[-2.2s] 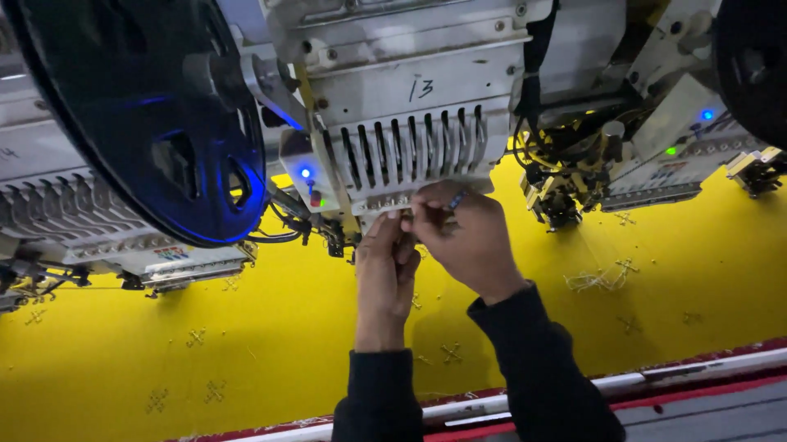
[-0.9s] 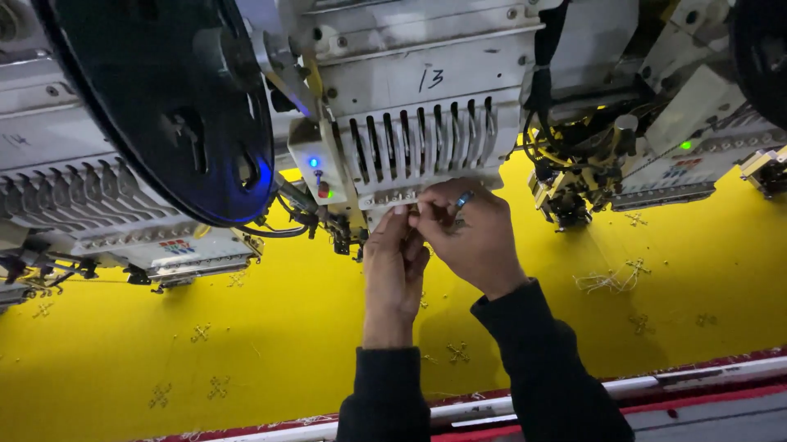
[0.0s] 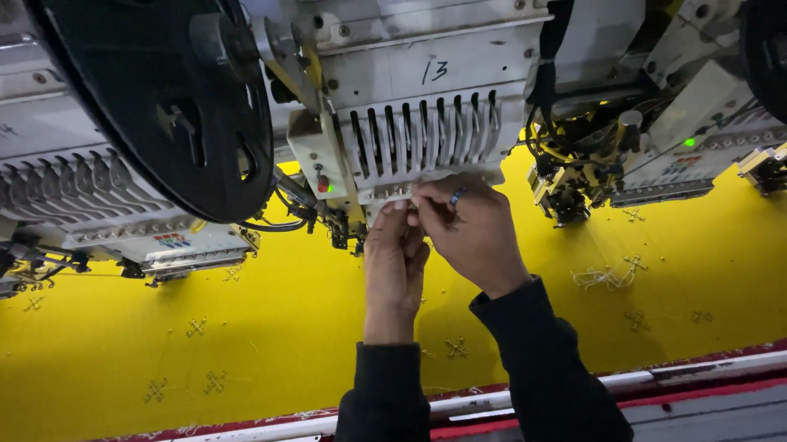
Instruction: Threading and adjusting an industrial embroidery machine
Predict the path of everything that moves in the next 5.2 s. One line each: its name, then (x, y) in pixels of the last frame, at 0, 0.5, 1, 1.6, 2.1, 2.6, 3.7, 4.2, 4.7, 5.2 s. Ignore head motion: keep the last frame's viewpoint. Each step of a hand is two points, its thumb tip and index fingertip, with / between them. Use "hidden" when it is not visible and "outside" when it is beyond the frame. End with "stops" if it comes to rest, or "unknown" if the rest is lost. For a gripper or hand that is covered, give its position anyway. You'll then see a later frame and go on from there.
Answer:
thin white thread: (411, 203) (415, 261) (418, 251) (421, 236) (419, 237) (419, 240) stops
left hand: (401, 205)/(415, 214) (420, 262)/(412, 270) (414, 255)/(406, 263) (415, 237)/(413, 245) (410, 240)/(409, 246) (412, 240)/(415, 247) (405, 248)/(406, 248) (410, 245)/(412, 243) stops
right hand: (416, 204)/(414, 194) (426, 256)/(445, 275) (431, 244)/(443, 260) (430, 232)/(434, 238) (430, 229)/(441, 245) (430, 230)/(435, 241) (424, 244)/(426, 245) stops

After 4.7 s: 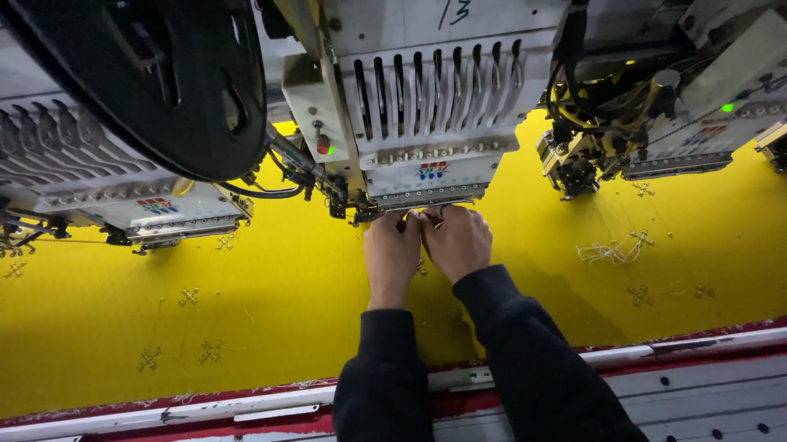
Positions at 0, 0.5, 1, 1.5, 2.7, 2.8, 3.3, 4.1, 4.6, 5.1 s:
thin white thread: (417, 216) (418, 216) (416, 215) (416, 215) (412, 241) (417, 248) (417, 255) (418, 261) (394, 236) (397, 265)
left hand: (415, 216)/(416, 217) (413, 215)/(414, 214) (411, 217)/(412, 213) (412, 218)/(419, 217) (399, 230)/(412, 243) (417, 241)/(425, 248) (404, 254)/(423, 248) (408, 244)/(429, 243) (388, 220)/(392, 222) (400, 259)/(399, 260)
right hand: (426, 218)/(427, 214) (428, 215)/(430, 213) (428, 216)/(432, 213) (427, 217)/(432, 214) (430, 241)/(420, 245) (423, 274)/(414, 277) (426, 225)/(409, 223) (412, 214)/(410, 206) (407, 230)/(396, 229) (391, 233)/(389, 228)

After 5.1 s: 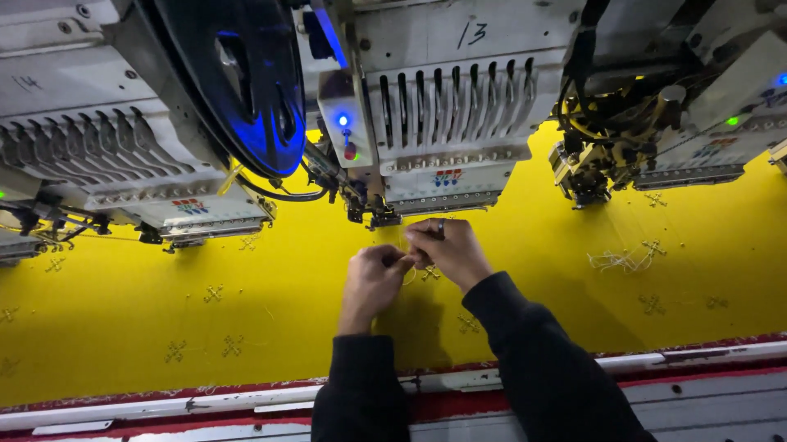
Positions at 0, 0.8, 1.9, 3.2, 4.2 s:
thin white thread: (412, 266) (404, 250) (406, 254) (411, 292) (407, 277)
left hand: (415, 261)/(413, 263) (403, 224)/(400, 227) (400, 223)/(401, 230) (426, 282)/(440, 272) (393, 254)/(403, 259)
right hand: (407, 235)/(405, 232) (401, 255)/(399, 260) (411, 271)/(405, 275) (422, 229)/(401, 229) (405, 244)/(395, 226)

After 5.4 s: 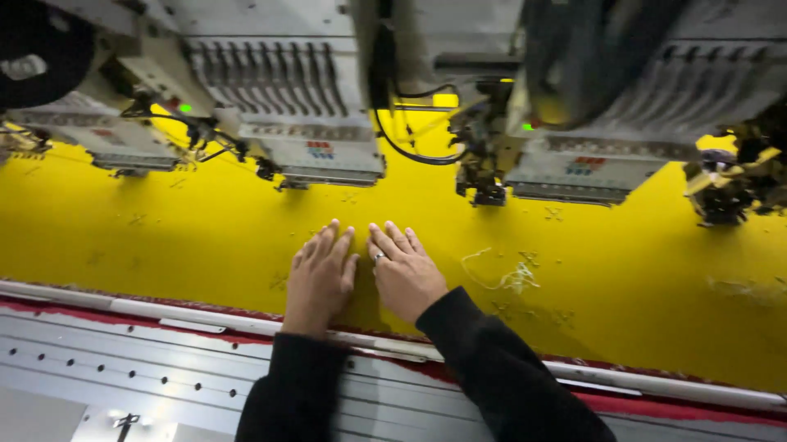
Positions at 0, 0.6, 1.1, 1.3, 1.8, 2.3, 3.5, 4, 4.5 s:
thin white thread: hidden hidden (429, 205) (433, 202) (437, 200) (458, 207) (454, 227) (456, 238) (463, 250)
left hand: (356, 259)/(352, 232) (423, 228)/(418, 226) (429, 208)/(433, 206) (427, 206)/(437, 200) (432, 203)/(441, 198) (465, 209)/(461, 204) (454, 215)/(458, 228) (450, 243)/(462, 240) (460, 240)/(471, 240)
right hand: (377, 273)/(368, 243) (445, 256)/(439, 245) (450, 257)/(445, 244) (449, 256)/(445, 242) (447, 258)/(438, 241) (453, 261)/(445, 242) (469, 228)/(458, 224) (469, 225)/(454, 221) (475, 207)/(452, 196)

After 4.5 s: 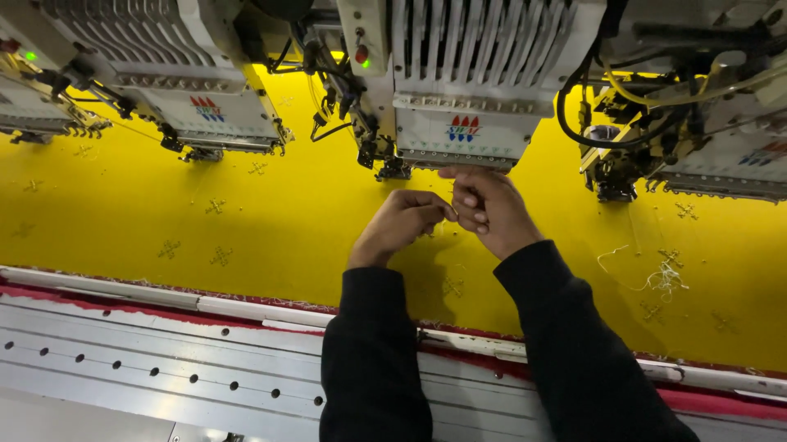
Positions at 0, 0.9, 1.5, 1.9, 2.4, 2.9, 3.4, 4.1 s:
thin white thread: (444, 223) (444, 217) (440, 214) (439, 216) (419, 211) (398, 213) (391, 217) (389, 212)
left hand: (442, 214)/(454, 215) (447, 205)/(458, 206) (446, 205)/(456, 207) (447, 197)/(452, 207) (411, 157)/(424, 140) (373, 170)/(384, 180) (392, 162)/(393, 198) (393, 173)/(393, 173)
right hand: (459, 178)/(438, 168) (450, 166)/(441, 156) (445, 166)/(443, 157) (440, 168)/(438, 157) (432, 171)/(429, 165) (402, 141)/(391, 121) (400, 199)/(395, 196) (409, 168)/(402, 160)

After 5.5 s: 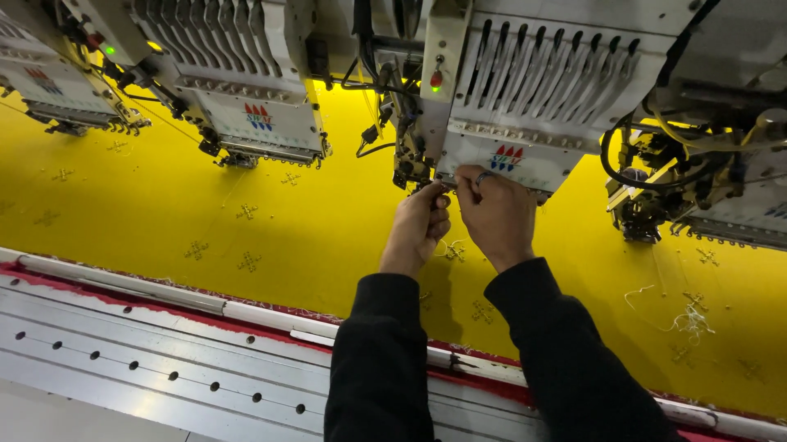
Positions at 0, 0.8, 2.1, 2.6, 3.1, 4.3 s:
thin white thread: (451, 239) (441, 221) (442, 216) (442, 214) (442, 211) (446, 208)
left hand: (437, 184)/(447, 191) (435, 209)/(432, 212) (437, 198)/(443, 193) (437, 196)/(440, 189) (439, 196)/(440, 191) (449, 193)/(447, 189)
right hand: (461, 178)/(458, 177) (448, 217)/(443, 210) (448, 203)/(453, 199) (448, 203)/(452, 198) (448, 202)/(453, 199) (452, 208)/(454, 200)

